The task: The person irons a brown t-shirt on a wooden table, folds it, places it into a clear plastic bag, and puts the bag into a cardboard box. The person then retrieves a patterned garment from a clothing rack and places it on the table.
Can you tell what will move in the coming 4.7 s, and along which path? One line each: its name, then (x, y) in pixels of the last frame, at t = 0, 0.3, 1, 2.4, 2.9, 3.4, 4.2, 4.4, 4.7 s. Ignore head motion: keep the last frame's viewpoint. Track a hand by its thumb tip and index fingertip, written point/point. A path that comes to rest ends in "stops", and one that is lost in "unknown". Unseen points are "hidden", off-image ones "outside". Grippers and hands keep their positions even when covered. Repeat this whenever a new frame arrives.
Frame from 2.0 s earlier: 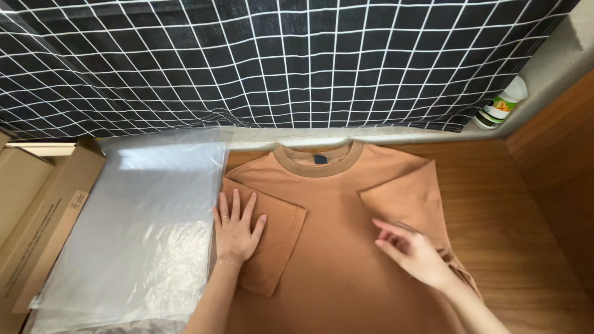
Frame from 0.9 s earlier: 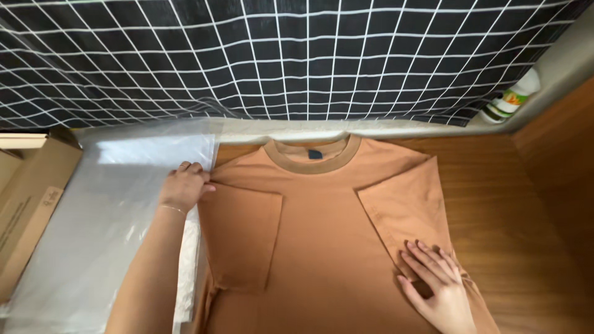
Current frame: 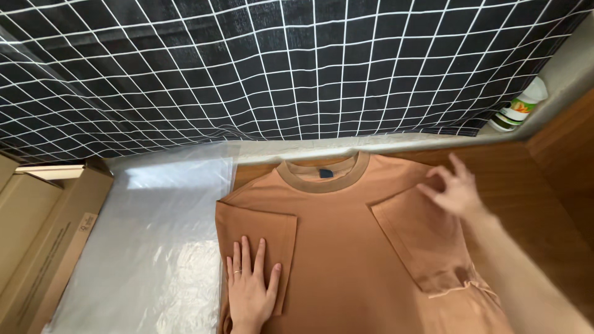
brown t-shirt: (343, 250) (344, 250) (362, 247) (391, 322) (382, 258) (378, 252) (385, 282) (377, 284) (382, 271)
left hand: (277, 266)/(262, 240) (274, 265)/(261, 241) (223, 161)/(224, 163) (331, 285)/(319, 257) (346, 210)/(337, 192) (283, 208)/(277, 188) (277, 267)/(266, 245) (256, 226)/(239, 219) (264, 197)/(258, 206)
right hand: (420, 188)/(429, 177) (436, 179)/(442, 177) (480, 148)/(494, 141) (441, 262)/(438, 235) (407, 188)/(409, 172) (447, 177)/(446, 160) (469, 239)/(475, 213) (463, 199)/(490, 176) (460, 179)/(474, 170)

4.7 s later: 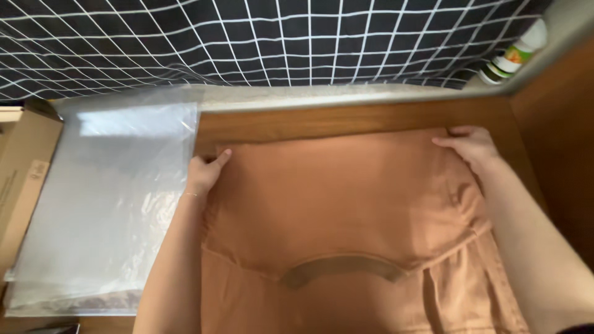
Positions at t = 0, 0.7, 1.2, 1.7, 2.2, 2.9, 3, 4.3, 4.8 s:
brown t-shirt: (343, 227) (343, 231) (334, 240) (334, 257) (323, 268) (335, 258) (336, 258) (355, 273) (368, 269)
left hand: (229, 152)/(223, 161) (198, 228)/(182, 246) (221, 254)/(209, 243) (209, 303)/(212, 279) (232, 300)/(212, 268) (250, 241)/(235, 213) (243, 242)/(227, 214) (239, 309)/(256, 304) (246, 280)/(264, 282)
right hand: (432, 140)/(449, 130) (502, 203)/(516, 190) (465, 240)/(480, 229) (473, 278)/(493, 249) (435, 283)/(465, 252) (416, 210)/(422, 186) (423, 208)/(430, 185) outside outside

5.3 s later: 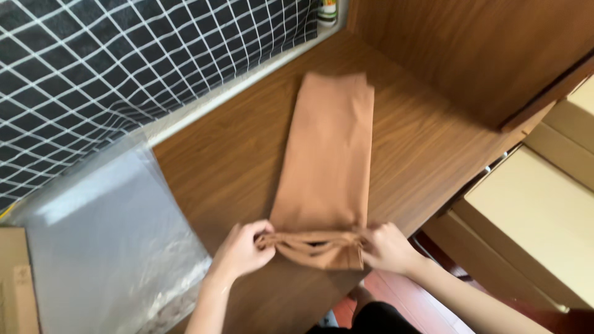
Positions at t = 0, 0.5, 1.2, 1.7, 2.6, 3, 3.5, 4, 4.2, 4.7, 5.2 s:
brown t-shirt: (325, 172) (333, 176) (342, 150) (331, 157) (319, 158) (323, 158) (323, 163) (326, 164) (328, 163) (349, 155) (377, 122)
left hand: (267, 248)/(273, 242) (295, 131)/(292, 141) (313, 138)/(292, 124) (322, 177)/(306, 155) (328, 202)/(306, 183) (312, 172)/(298, 153) (302, 167)/(289, 150) (304, 175)/(286, 159) (316, 195)/(296, 177) (242, 235)/(231, 221) (208, 262)/(194, 258)
right hand: (363, 248)/(353, 237) (373, 136)/(365, 144) (372, 126)/(378, 112) (328, 145)/(321, 125) (338, 170)/(329, 154) (306, 157)/(294, 144) (336, 139)/(334, 121) (341, 200)/(344, 171) (361, 182)/(350, 156) (329, 163)/(327, 145) (330, 162)/(326, 146)

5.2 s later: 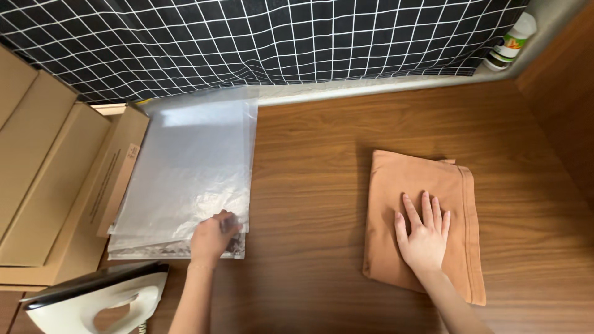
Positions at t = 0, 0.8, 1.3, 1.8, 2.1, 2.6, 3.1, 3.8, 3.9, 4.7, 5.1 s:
clear plastic zip bag: (190, 169) (277, 199) (281, 205) (288, 220) (299, 227) (294, 229) (287, 227) (268, 226) (267, 225) (257, 220) (262, 229)
left hand: (240, 228)/(232, 217) (338, 167)/(340, 173) (353, 193)/(339, 170) (349, 165)/(341, 154) (359, 157)/(358, 156) (368, 161)/(365, 161) (335, 142)/(335, 145) (280, 124)/(281, 127) (276, 124)/(276, 128) (354, 184)/(332, 180) (356, 213)/(347, 201)
right hand: (398, 215)/(404, 197) (439, 216)/(445, 196) (457, 206)/(459, 190) (367, 190)/(370, 182) (371, 199)/(375, 195) (371, 179)/(367, 183) (363, 202)/(360, 221) (369, 237)/(365, 250) (373, 234)/(374, 253) (372, 238)/(371, 250) (369, 220)/(373, 215)

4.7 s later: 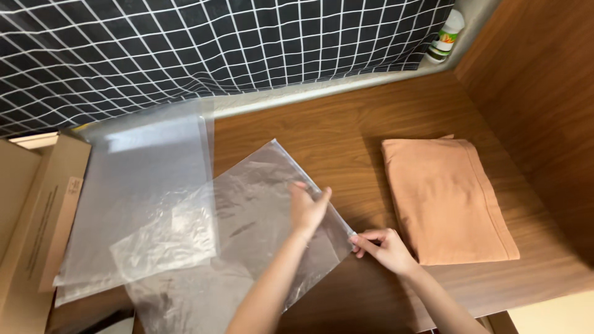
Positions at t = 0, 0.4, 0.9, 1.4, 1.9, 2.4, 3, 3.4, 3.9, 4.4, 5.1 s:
brown t-shirt: (445, 199) (445, 199) (445, 199) (448, 198) (417, 209) (421, 217) (406, 223) (389, 246) (383, 238) (369, 242) (335, 213)
clear plastic zip bag: (234, 241) (240, 247) (264, 228) (264, 228) (271, 229) (273, 233) (271, 223) (294, 187) (309, 172) (307, 172) (289, 169)
left hand: (328, 188)/(305, 186) (333, 215)/(323, 204) (303, 222)/(306, 213) (366, 249)/(349, 216) (370, 245)/(361, 198) (371, 243)/(372, 214) (352, 187)/(348, 186) (399, 174)/(401, 165) (377, 210)/(379, 189) (375, 211)/(380, 203) (289, 255)/(274, 232)
right hand: (352, 239)/(353, 251) (347, 223)/(350, 216) (368, 220)/(369, 221) (445, 271)/(428, 221) (371, 240)/(371, 219) (391, 258)/(385, 249) (394, 193)/(391, 186) (384, 195)/(383, 189) (442, 237)/(449, 230) (412, 238)/(402, 235) (354, 225)/(351, 213)

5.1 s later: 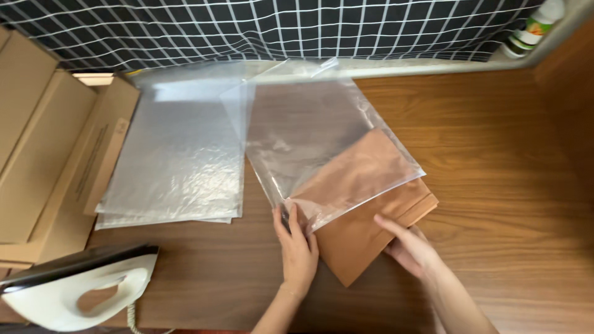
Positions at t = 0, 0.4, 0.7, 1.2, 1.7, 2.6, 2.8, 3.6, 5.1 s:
brown t-shirt: (360, 201) (333, 180) (323, 164) (388, 207) (371, 150) (362, 126) stops
clear plastic zip bag: (320, 148) (301, 145) (301, 147) (383, 175) (376, 171) (378, 175) (377, 175) (372, 177) (360, 191)
left hand: (305, 233)/(294, 207) (300, 238)/(299, 211) (303, 243)/(306, 215) (316, 257)/(330, 235) (313, 258)/(327, 235) (307, 243)/(296, 227) (311, 244)/(311, 239) (307, 260)/(302, 270) (260, 240)/(271, 241)
right hand: (377, 218)/(376, 205) (345, 198)/(346, 191) (338, 174)/(336, 173) (394, 226)/(386, 216) (378, 163)/(381, 153) (386, 190)/(387, 178) (414, 238)/(404, 226) (307, 258)/(308, 271) (475, 301)/(472, 305)

